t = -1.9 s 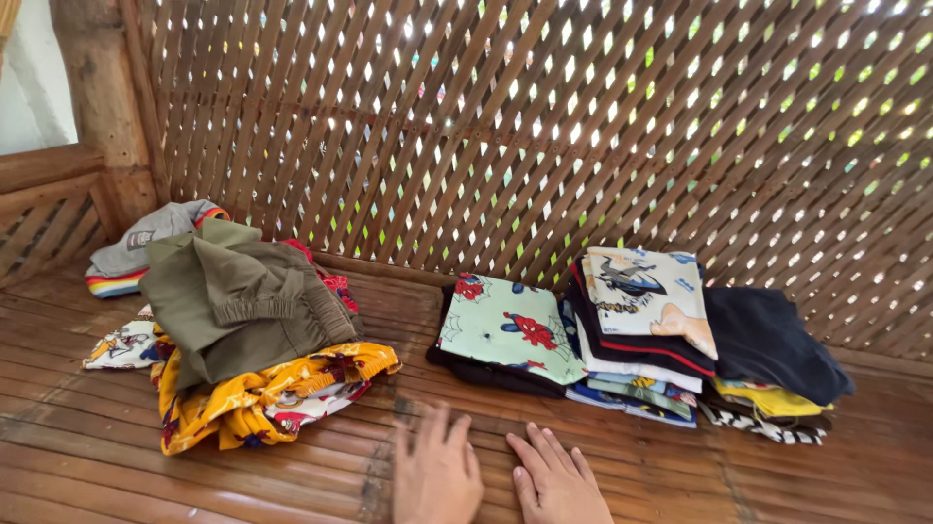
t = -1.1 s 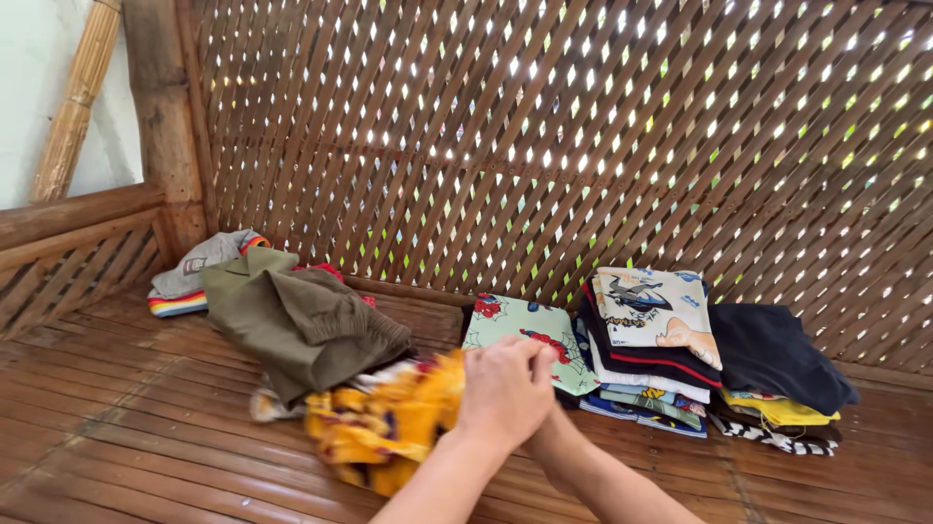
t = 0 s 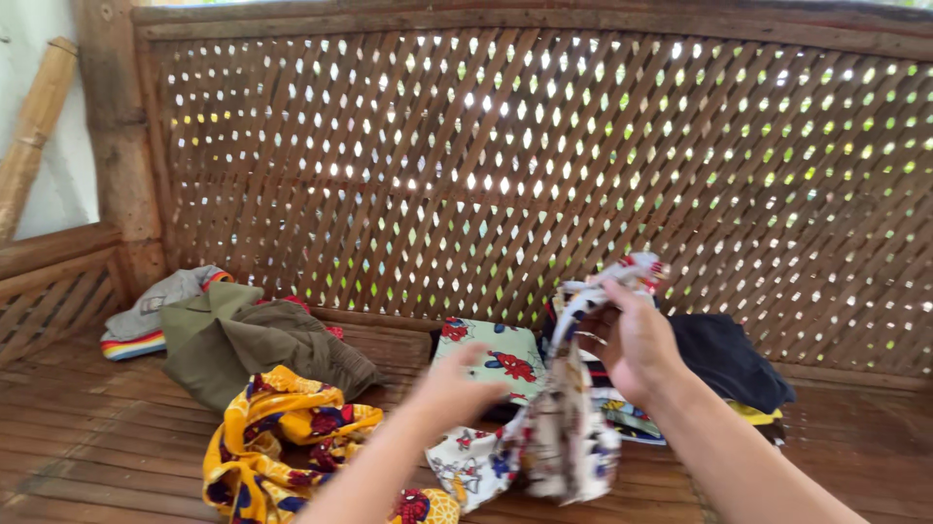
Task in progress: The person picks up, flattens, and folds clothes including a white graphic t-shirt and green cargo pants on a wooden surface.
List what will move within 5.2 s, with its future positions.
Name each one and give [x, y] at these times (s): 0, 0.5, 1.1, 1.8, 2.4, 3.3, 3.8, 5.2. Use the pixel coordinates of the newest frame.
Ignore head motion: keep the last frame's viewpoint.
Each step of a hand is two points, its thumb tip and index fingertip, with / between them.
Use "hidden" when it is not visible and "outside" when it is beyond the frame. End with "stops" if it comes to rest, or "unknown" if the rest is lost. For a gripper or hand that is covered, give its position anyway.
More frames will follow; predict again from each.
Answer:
white Sonic-print garment: [554, 415] [525, 420] [523, 423] [585, 415] [557, 402] [573, 399] [583, 418] [572, 378]
left hand: [496, 390]/[476, 350] [518, 312]/[527, 334] [509, 318]/[510, 330] [557, 336]/[540, 329] [498, 292]/[490, 282] [603, 324]/[613, 311] [577, 321]/[578, 256] [564, 255]/[547, 251]
right hand: [610, 282]/[592, 284] [556, 385]/[524, 405] [598, 355]/[570, 354] [587, 324]/[582, 330] [634, 318]/[611, 343] [604, 298]/[582, 274] [578, 315]/[568, 296] [635, 352]/[615, 343]

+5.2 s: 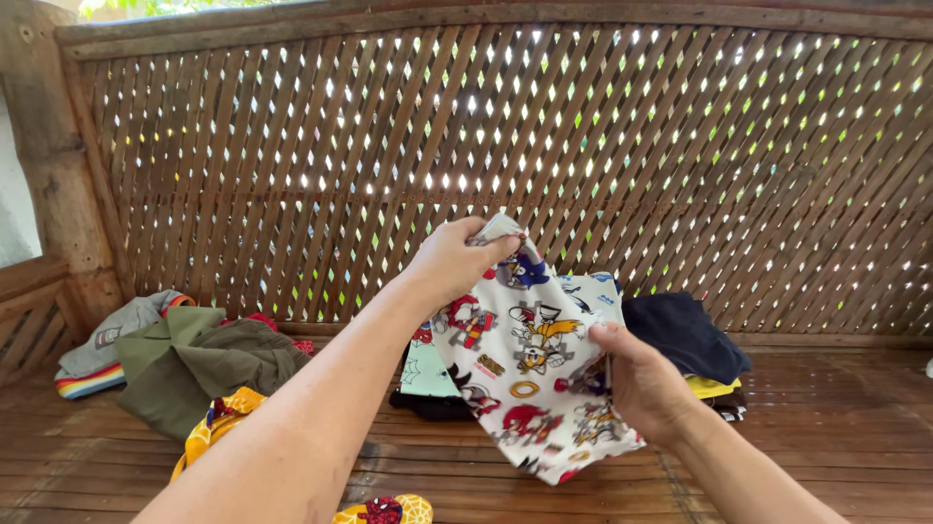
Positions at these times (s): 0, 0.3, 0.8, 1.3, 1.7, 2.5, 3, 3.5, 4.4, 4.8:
white Sonic-print garment: [532, 367] [518, 374] [518, 376] [569, 497] [576, 497] [580, 497] [557, 491] stops
left hand: [514, 245]/[500, 242] [549, 247]/[529, 238] [451, 248]/[427, 253] [476, 448]/[463, 432] [502, 496]/[492, 459] [526, 518]/[487, 454] [540, 521]/[489, 452] [593, 506]/[582, 472] [460, 488]/[449, 445] [450, 488]/[444, 446]
right hand: [593, 335]/[575, 328] [548, 398]/[545, 367] [623, 423]/[612, 420] [621, 438]/[619, 409] [533, 496]/[530, 462] [510, 496]/[518, 436] [625, 478]/[624, 442] [632, 476]/[631, 439] [484, 515]/[486, 464] [638, 480]/[637, 446]

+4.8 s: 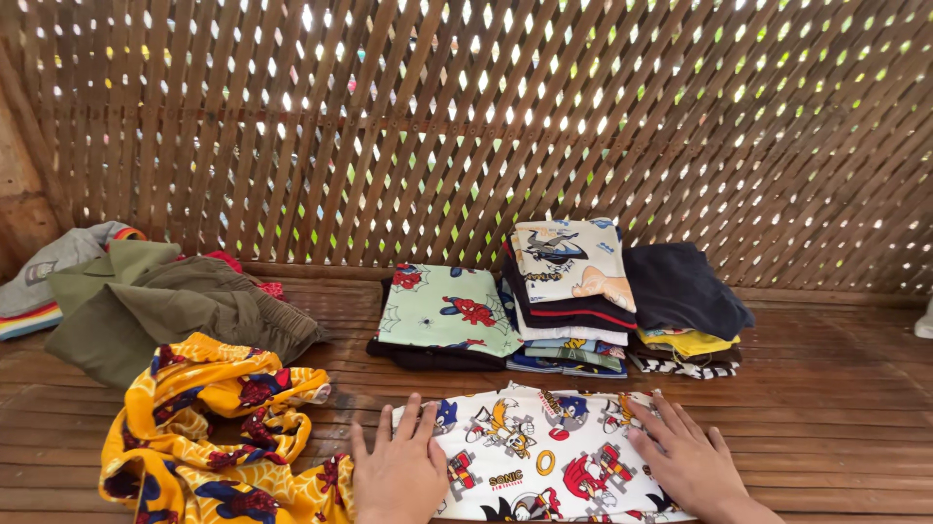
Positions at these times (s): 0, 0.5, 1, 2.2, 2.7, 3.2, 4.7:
left hand: [435, 444]/[429, 401] [526, 455]/[514, 416] [443, 438]/[429, 400] [531, 464]/[516, 421] [484, 487]/[444, 417] [479, 507]/[441, 428] [461, 456]/[447, 410]
right hand: [629, 436]/[629, 402] [635, 433]/[634, 401] [595, 429]/[591, 401] [617, 445]/[611, 408] [552, 447]/[559, 394] [523, 463]/[519, 422] [522, 450]/[526, 408]

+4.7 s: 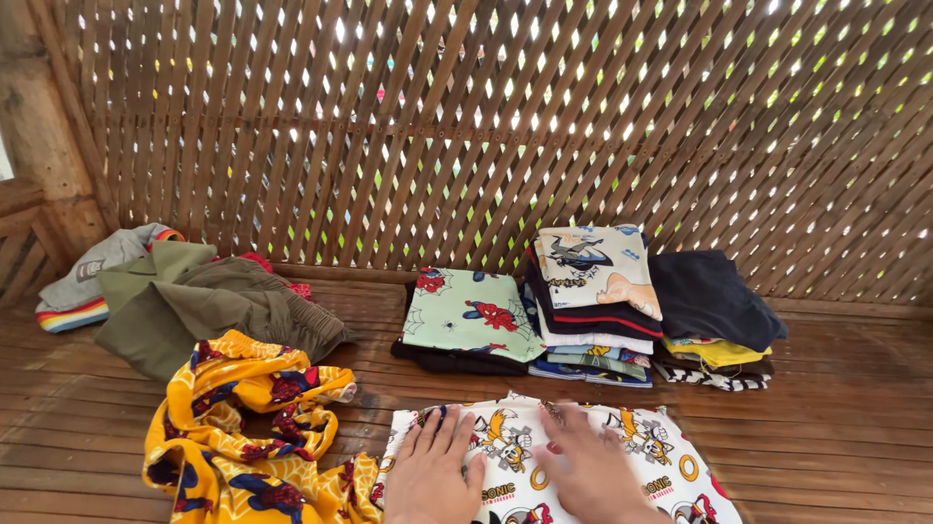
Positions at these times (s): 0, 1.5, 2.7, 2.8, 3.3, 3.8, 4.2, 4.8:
left hand: [479, 457]/[466, 411] [466, 443]/[453, 403] [492, 448]/[480, 409] [493, 449]/[481, 409] [491, 450]/[477, 409] [518, 456]/[510, 418] [460, 445]/[448, 407] [463, 448]/[449, 411]
right hand: [540, 454]/[545, 413] [536, 467]/[531, 429] [614, 447]/[609, 405] [563, 456]/[558, 405] [613, 457]/[610, 419] [624, 451]/[624, 414] [560, 451]/[570, 408] [629, 447]/[642, 412]

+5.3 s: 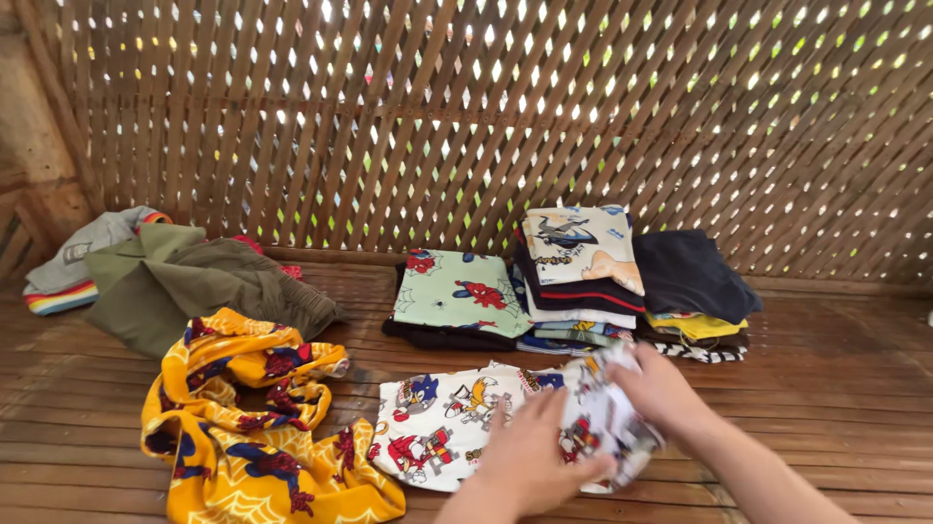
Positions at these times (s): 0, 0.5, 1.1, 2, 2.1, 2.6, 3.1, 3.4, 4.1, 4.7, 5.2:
white Sonic-print garment: [518, 425] [520, 392] [610, 327] [565, 427] [559, 428] [551, 438] stops
left hand: [596, 462]/[551, 389] [564, 340]/[570, 339] [495, 394]/[495, 389] [526, 433]/[503, 388] [529, 441]/[481, 382] [534, 457]/[466, 376] [516, 461]/[460, 381] [528, 474]/[457, 390] [546, 423]/[539, 388] [478, 415]/[465, 379] [510, 419]/[492, 374]
right hand: [610, 368]/[620, 351] [570, 323]/[556, 278] [662, 205]/[643, 218] [542, 420]/[534, 394] [558, 419]/[556, 389] [602, 417]/[612, 378] [495, 427]/[496, 413] [556, 407]/[555, 377] [590, 407]/[592, 376] [492, 423]/[483, 394] [621, 410]/[613, 380]

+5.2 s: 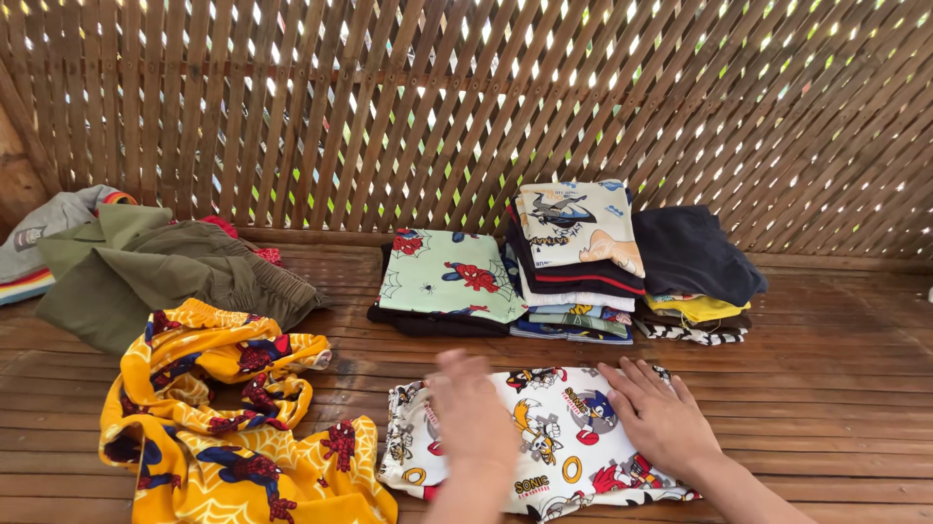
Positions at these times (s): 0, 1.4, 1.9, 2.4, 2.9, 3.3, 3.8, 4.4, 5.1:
white Sonic-print garment: [547, 438] [472, 312] [509, 317] [520, 244] [520, 417] [501, 418] [499, 414] [502, 414] [513, 432]
left hand: [498, 408]/[479, 360] [493, 174]/[481, 186] [447, 149]/[454, 162] [471, 193]/[478, 197] [441, 388]/[457, 387] [472, 340]/[463, 324] [473, 407]/[457, 366] [483, 410]/[456, 369] [508, 396]/[499, 371]
right hand: [614, 399]/[606, 367] [560, 214]/[554, 215] [563, 145]/[547, 149] [603, 171]/[604, 167] [569, 350]/[548, 338] [504, 353]/[493, 327] [499, 408]/[492, 371] [559, 398]/[556, 369] [528, 434]/[498, 405]

